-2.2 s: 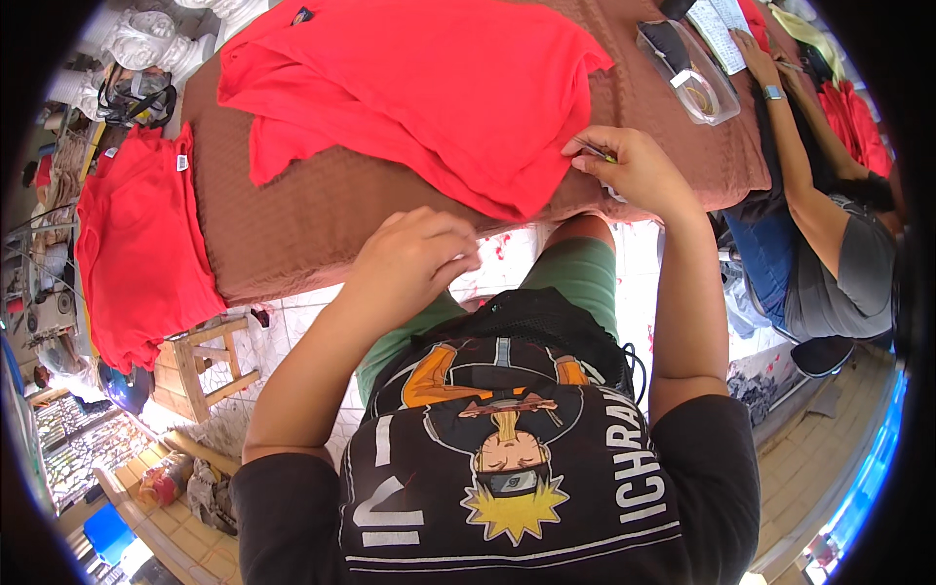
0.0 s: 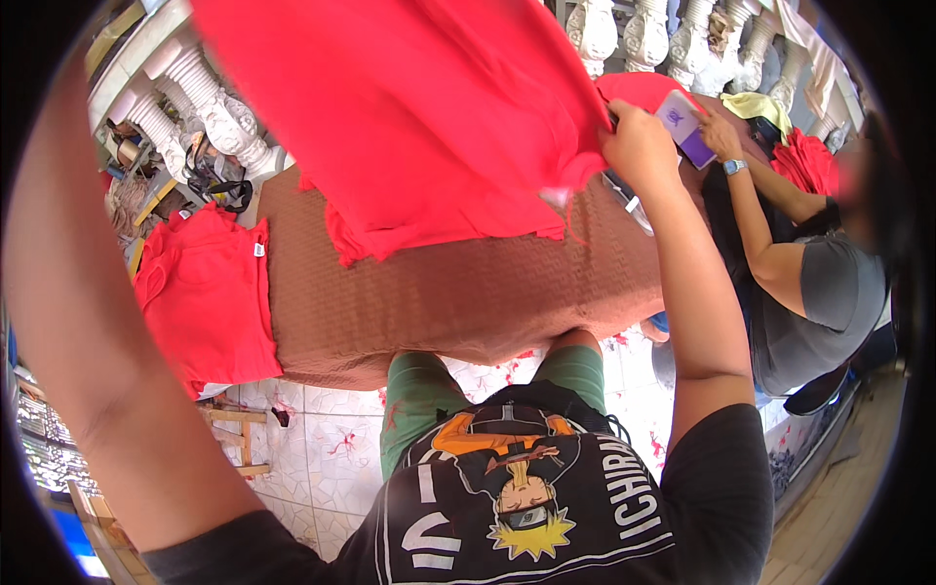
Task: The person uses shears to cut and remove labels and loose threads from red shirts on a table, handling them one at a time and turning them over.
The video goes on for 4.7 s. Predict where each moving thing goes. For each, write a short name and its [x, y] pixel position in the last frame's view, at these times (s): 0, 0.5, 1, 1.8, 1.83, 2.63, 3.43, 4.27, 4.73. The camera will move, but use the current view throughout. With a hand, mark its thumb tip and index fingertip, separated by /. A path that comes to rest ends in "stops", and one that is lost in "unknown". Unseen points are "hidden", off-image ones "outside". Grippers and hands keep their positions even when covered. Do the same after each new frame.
red T-shirt: [417, 95] [369, 105] [356, 79] [468, 231] [470, 231] [434, 228] [431, 239] [430, 249] [431, 248]
small black thread shears: hidden hidden hidden [658, 246] [660, 247] [540, 285] [551, 272] [525, 295] [525, 295]
right hand: [604, 126]/[609, 110] outside/[717, 11] outside [638, 255]/[634, 240] [637, 256]/[633, 241] [534, 297]/[531, 278] [543, 283]/[543, 265] [517, 298]/[514, 289] [518, 297]/[514, 288]

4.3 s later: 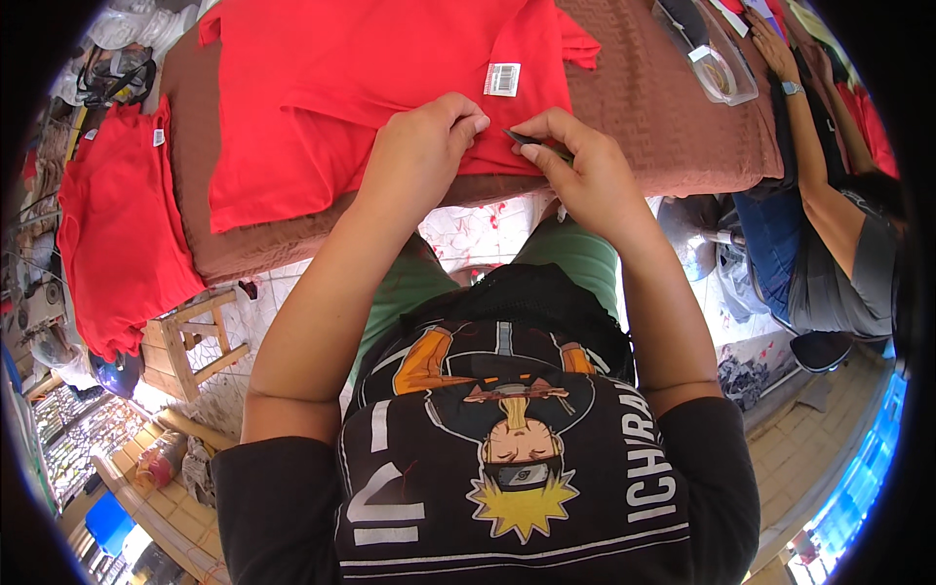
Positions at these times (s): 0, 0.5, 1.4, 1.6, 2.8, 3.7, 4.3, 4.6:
red T-shirt: [383, 70] [385, 69] [389, 68] [388, 68] [393, 41] [382, 50] stops
small black thread shears: [538, 145] [540, 144] [520, 140] [522, 139] [617, 131] [556, 116] stops
left hand: [479, 125]/[471, 119] [481, 136]/[483, 117] [481, 117]/[477, 114] [480, 112]/[476, 113] [404, 114]/[414, 92] [510, 139]/[499, 104] [498, 110]/[489, 110] [505, 132]/[499, 110]
right hand: [526, 149]/[521, 133] [527, 147]/[522, 132] [516, 148]/[515, 134] [516, 145]/[515, 133] [577, 133]/[580, 131] [541, 123]/[541, 99] stops

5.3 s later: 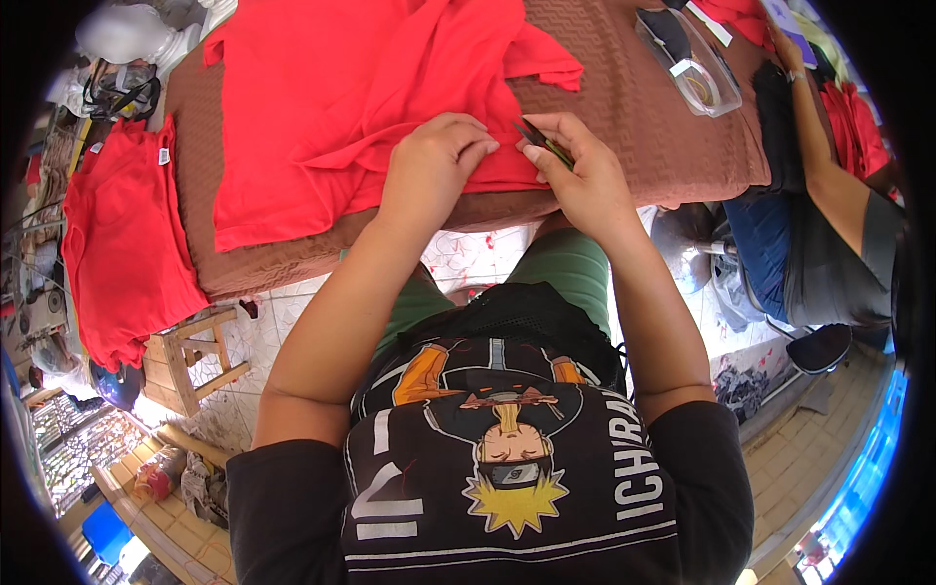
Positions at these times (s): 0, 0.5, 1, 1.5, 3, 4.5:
red T-shirt: [373, 80] [371, 84] [371, 85] [368, 86] [366, 62] [349, 68]
small black thread shears: [544, 142] [530, 159] [516, 157] [503, 157] [552, 127] [630, 122]
left hand: [489, 148]/[484, 133] [477, 122]/[472, 124] [481, 122]/[474, 125] [478, 122]/[474, 125] [403, 158]/[416, 129] [404, 166]/[415, 131]
right hand: [531, 148]/[529, 122] [524, 165]/[510, 145] [517, 165]/[508, 150] [507, 167]/[501, 152] [528, 137]/[537, 101] [599, 153]/[588, 94]

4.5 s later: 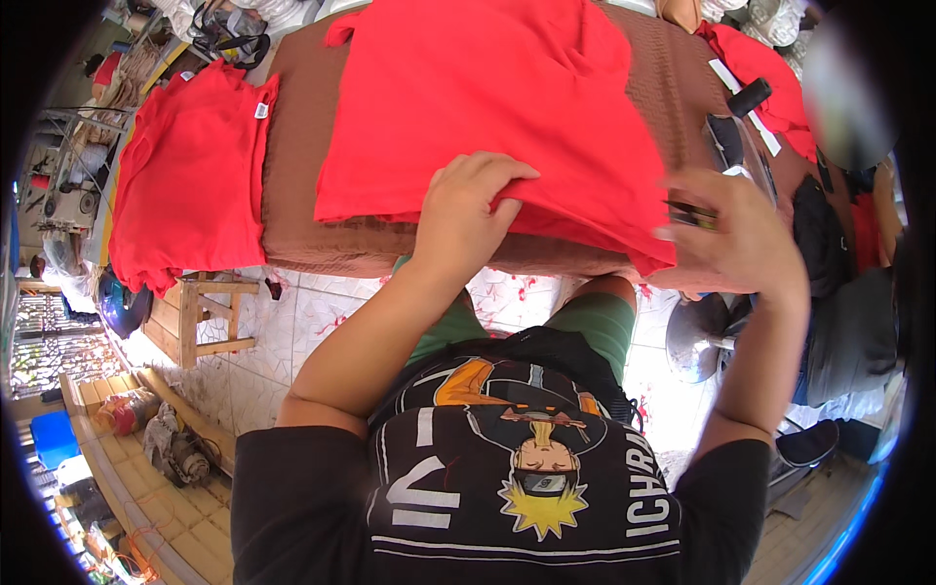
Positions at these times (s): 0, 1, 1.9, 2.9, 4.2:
red T-shirt: [490, 102] [537, 126] [547, 130] [531, 127] [538, 120]
small black thread shears: [690, 214] [729, 185] [561, 192] [578, 188] [581, 186]
left hand: [505, 200]/[525, 175] [478, 192]/[479, 181] [514, 174]/[518, 176] [388, 144]/[398, 145] [453, 179]/[450, 176]
right hand: [663, 233]/[664, 185] [693, 168]/[718, 153] [560, 196]/[553, 180] [571, 191]/[569, 172] [569, 193]/[568, 174]

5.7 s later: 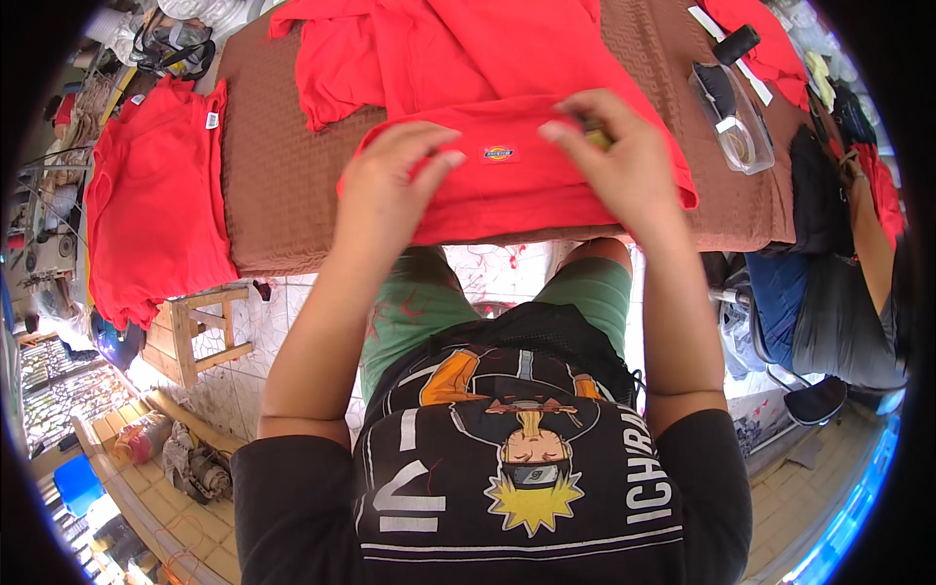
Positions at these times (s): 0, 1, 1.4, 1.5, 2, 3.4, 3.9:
red T-shirt: [515, 95] [510, 96] [511, 95] [511, 95] [500, 99] [504, 104] [449, 38]
small black thread shears: [592, 132] [518, 163] [516, 164] [518, 160] [569, 118] [702, 127] [777, 134]
left hand: [449, 157]/[441, 133] [460, 158]/[464, 157] [462, 155]/[468, 154] [462, 155]/[467, 155] [238, 263]/[284, 260] [335, 241]/[334, 227] [111, 107]/[128, 77]
right hand: [550, 129]/[570, 110] [508, 173]/[510, 156] [507, 173]/[509, 155] [508, 169]/[509, 153] [556, 125]/[561, 106] [684, 125]/[692, 102] [762, 128]/[773, 117]

